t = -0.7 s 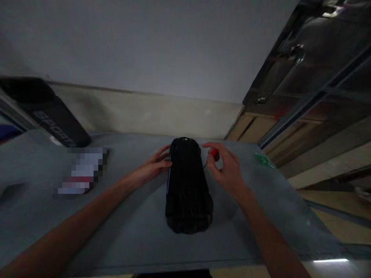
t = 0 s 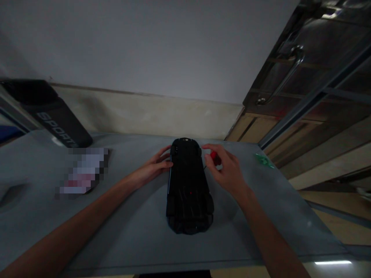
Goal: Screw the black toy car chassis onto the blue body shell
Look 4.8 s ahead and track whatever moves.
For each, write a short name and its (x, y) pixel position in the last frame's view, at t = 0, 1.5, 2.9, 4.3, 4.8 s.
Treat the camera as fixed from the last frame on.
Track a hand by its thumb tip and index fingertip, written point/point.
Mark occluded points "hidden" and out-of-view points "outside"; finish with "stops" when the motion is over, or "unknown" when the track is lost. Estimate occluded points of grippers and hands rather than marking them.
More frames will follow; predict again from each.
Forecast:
red-handled screwdriver: (213, 157) (213, 157) (197, 156) (167, 153) (167, 154)
right hand: (206, 155)/(199, 150) (210, 157)/(198, 150) (193, 149)/(196, 156) (165, 157)/(164, 155) (166, 156)/(163, 154)

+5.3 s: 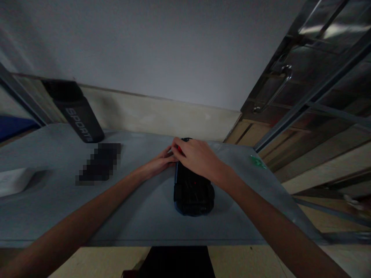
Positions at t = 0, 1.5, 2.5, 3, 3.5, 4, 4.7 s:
red-handled screwdriver: (177, 150) (184, 149) (204, 155) hidden hidden hidden hidden
left hand: (180, 159)/(180, 148) (180, 160)/(181, 145) (176, 157)/(179, 142) (169, 158)/(174, 155) (167, 158)/(172, 157) (175, 158)/(174, 156) (175, 158)/(173, 156)
right hand: (175, 149)/(175, 149) (179, 148)/(178, 146) (203, 158)/(200, 157) (203, 151)/(201, 156) unknown

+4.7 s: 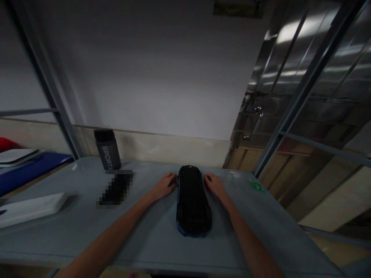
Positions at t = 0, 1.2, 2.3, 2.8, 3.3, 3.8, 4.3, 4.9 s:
left hand: (179, 184)/(178, 183) (175, 183)/(177, 183) (160, 171)/(161, 163) (154, 172)/(150, 162) (156, 174)/(154, 163) (173, 173)/(174, 166) (183, 183)/(181, 172) (183, 183)/(185, 173)
right hand: (202, 177)/(204, 181) (203, 177)/(204, 181) (201, 181)/(203, 177) (205, 177)/(203, 182) (201, 179)/(204, 180) (206, 176)/(204, 182) (205, 184)/(202, 182) (207, 180)/(203, 177)

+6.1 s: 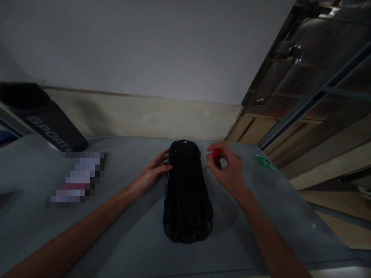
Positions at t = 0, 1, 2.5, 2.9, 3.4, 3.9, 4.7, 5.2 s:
right hand: (208, 156)/(208, 153) (204, 157)/(199, 157) (205, 157)/(194, 152) (205, 157)/(196, 154) stops

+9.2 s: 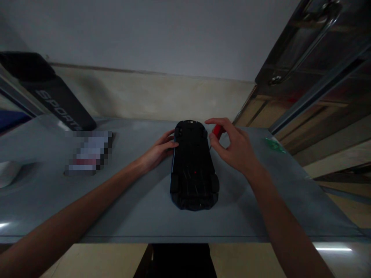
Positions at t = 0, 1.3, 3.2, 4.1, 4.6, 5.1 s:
red-handled screwdriver: (217, 132) (215, 131) hidden (172, 132) hidden hidden
right hand: (211, 136)/(204, 126) (209, 134)/(204, 122) (174, 136)/(175, 143) (173, 136)/(171, 139) (167, 138)/(167, 136) (169, 131)/(171, 134)

